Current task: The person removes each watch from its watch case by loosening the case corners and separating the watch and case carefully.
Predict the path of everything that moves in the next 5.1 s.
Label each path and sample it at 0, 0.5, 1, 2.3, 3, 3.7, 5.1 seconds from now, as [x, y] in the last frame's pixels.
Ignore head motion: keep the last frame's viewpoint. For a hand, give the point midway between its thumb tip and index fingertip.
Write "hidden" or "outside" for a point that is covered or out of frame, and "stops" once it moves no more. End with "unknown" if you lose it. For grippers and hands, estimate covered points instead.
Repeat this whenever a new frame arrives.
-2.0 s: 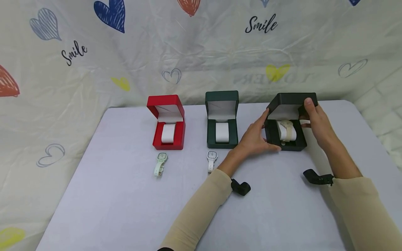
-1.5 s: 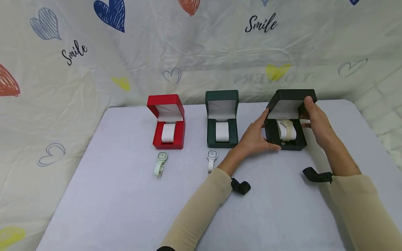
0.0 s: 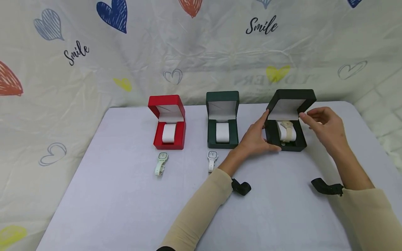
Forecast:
beige strap watch: [288, 130] [288, 130] [289, 129] [290, 130] [295, 128] [297, 126] [299, 130]
right hand: [310, 115] [296, 125] [294, 131] [292, 133] [298, 130] [299, 127] [300, 131]

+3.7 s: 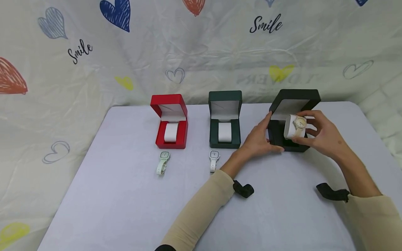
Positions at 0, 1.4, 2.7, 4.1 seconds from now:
beige strap watch: [300, 126] [302, 130] [300, 134] [298, 136]
white watch cushion: [294, 128] [297, 132] [296, 136] [294, 138]
left hand: [284, 130] [291, 128] [298, 127] [299, 133]
right hand: [303, 128] [304, 132] [306, 137] [301, 140]

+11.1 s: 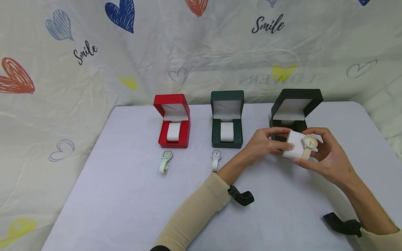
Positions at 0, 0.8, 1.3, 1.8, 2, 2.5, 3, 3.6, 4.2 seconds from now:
white watch cushion: [296, 145] [296, 141] [295, 142] [296, 142] [295, 142] [295, 140] [296, 137] [298, 135] [294, 131]
left hand: [298, 140] [297, 136] [297, 136] [298, 136] [297, 136] [297, 133] [298, 131] [298, 129] [295, 128]
right hand: [305, 148] [306, 141] [310, 141] [312, 139] [313, 135] [316, 135] [324, 134] [322, 135] [316, 133]

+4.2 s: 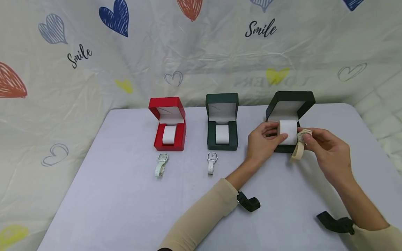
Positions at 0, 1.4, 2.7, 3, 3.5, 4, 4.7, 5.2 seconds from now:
beige strap watch: [302, 143] [297, 141] [294, 141] [294, 141] [295, 141] [296, 141] [295, 146] [293, 156]
left hand: [289, 129] [289, 132] [288, 134] [288, 134] [288, 134] [294, 141] [298, 152] [298, 162]
right hand: [309, 135] [304, 132] [302, 131] [302, 131] [302, 132] [303, 132] [304, 138] [301, 147]

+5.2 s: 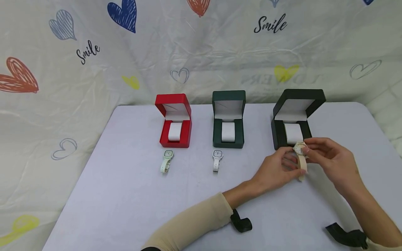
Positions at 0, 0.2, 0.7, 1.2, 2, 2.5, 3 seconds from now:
beige strap watch: [301, 155] [301, 159] [300, 162] [299, 165] stops
left hand: [306, 162] [306, 162] [305, 166] [303, 169] stops
right hand: [309, 147] [308, 150] [308, 154] [306, 158] stops

